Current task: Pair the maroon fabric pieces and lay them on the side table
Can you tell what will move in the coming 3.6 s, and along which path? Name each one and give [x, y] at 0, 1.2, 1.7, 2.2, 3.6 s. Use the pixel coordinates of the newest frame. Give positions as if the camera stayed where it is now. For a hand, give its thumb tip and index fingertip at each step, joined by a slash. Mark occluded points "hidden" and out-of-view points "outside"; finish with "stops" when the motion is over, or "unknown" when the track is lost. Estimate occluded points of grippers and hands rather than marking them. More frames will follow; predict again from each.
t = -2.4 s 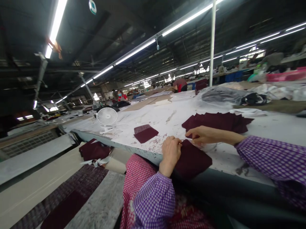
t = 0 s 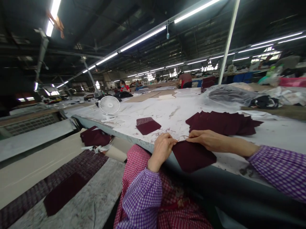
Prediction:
maroon fabric piece: [192, 156] [193, 156] [192, 156] [223, 113] [224, 121]
maroon fabric piece: [148, 125] [148, 125] [148, 125] [151, 126] [156, 135]
left hand: [175, 142]/[178, 143] [168, 142]/[171, 145] [143, 132]/[141, 127] [144, 126]/[135, 119] [147, 132]/[139, 122]

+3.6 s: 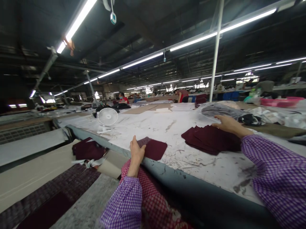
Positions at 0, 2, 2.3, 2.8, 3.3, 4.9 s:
maroon fabric piece: [153, 148] [135, 151] [148, 145] [175, 165] [178, 161] [186, 172]
left hand: [144, 144]/[136, 135] [124, 143]/[126, 143] [134, 144]/[136, 138] [140, 141]/[150, 140] [162, 137]/[168, 144] [183, 153]/[186, 155]
right hand: [211, 123]/[211, 118] [157, 173]/[158, 191] [162, 147]/[146, 158] [175, 157]/[174, 158] [186, 159]/[181, 157] [189, 152]/[189, 155]

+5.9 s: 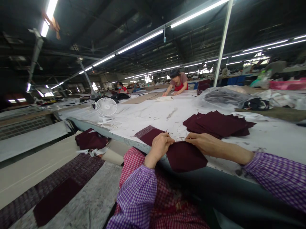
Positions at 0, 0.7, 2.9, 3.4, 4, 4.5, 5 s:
maroon fabric piece: [185, 156] [185, 158] [208, 125] hidden hidden hidden hidden
maroon fabric piece: [149, 135] [149, 135] [152, 134] [137, 135] [131, 142] [169, 130] [182, 151]
left hand: [173, 141]/[177, 143] [166, 141]/[169, 141] [151, 138]/[155, 140] [128, 139]/[128, 139] [121, 137]/[123, 139] [165, 143]/[170, 143] [169, 131]/[170, 134]
right hand: [194, 144]/[186, 146] [188, 141]/[174, 145] [200, 112]/[197, 112] unknown

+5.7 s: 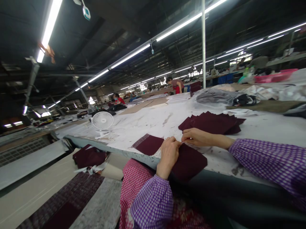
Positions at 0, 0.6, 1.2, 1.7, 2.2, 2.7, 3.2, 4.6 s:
left hand: [180, 144]/[182, 145] [180, 145]/[184, 145] [178, 146]/[182, 147] [169, 149]/[172, 153] [163, 149]/[164, 149] [164, 152]/[166, 155] [160, 153]/[163, 155] [146, 144]/[149, 146]
right hand: [185, 141]/[184, 144] [186, 143]/[184, 146] [185, 143]/[184, 147] [189, 145]/[180, 150] [185, 145]/[171, 150] [182, 146]/[167, 152] [181, 145]/[165, 154] unknown

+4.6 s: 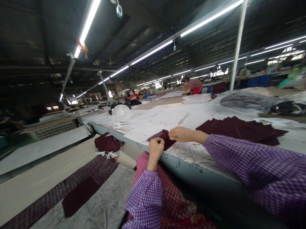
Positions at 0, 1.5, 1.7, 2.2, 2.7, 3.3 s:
maroon fabric piece: [164, 138] [197, 158] [199, 160] [201, 163] [202, 164] [200, 162]
left hand: [162, 141]/[165, 143] [188, 143]/[187, 139] [193, 144]/[194, 141] [195, 145]/[199, 147] [195, 146]/[201, 147] [187, 146]/[193, 148]

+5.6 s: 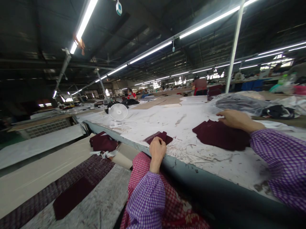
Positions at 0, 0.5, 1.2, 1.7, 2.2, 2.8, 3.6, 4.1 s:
maroon fabric piece: [161, 137] [149, 138] [142, 138] [139, 139] [129, 142] [122, 147] [174, 141] [194, 161]
maroon fabric piece: hidden [159, 144] [159, 140] [158, 140] [157, 140] [167, 138] [164, 135] [164, 135]
left hand: [161, 142]/[163, 142] [144, 140]/[144, 138] [132, 139]/[133, 139] [134, 140]/[128, 137] [115, 146]/[113, 148] [108, 146]/[107, 147] [175, 146]/[176, 144] [182, 137]/[183, 142]
right hand: [217, 120]/[214, 118] [158, 142]/[158, 141] [158, 135]/[157, 130] [152, 131]/[153, 132] [156, 130]/[157, 133] [167, 132]/[165, 131] [167, 135]/[169, 145] [190, 151]/[186, 149]

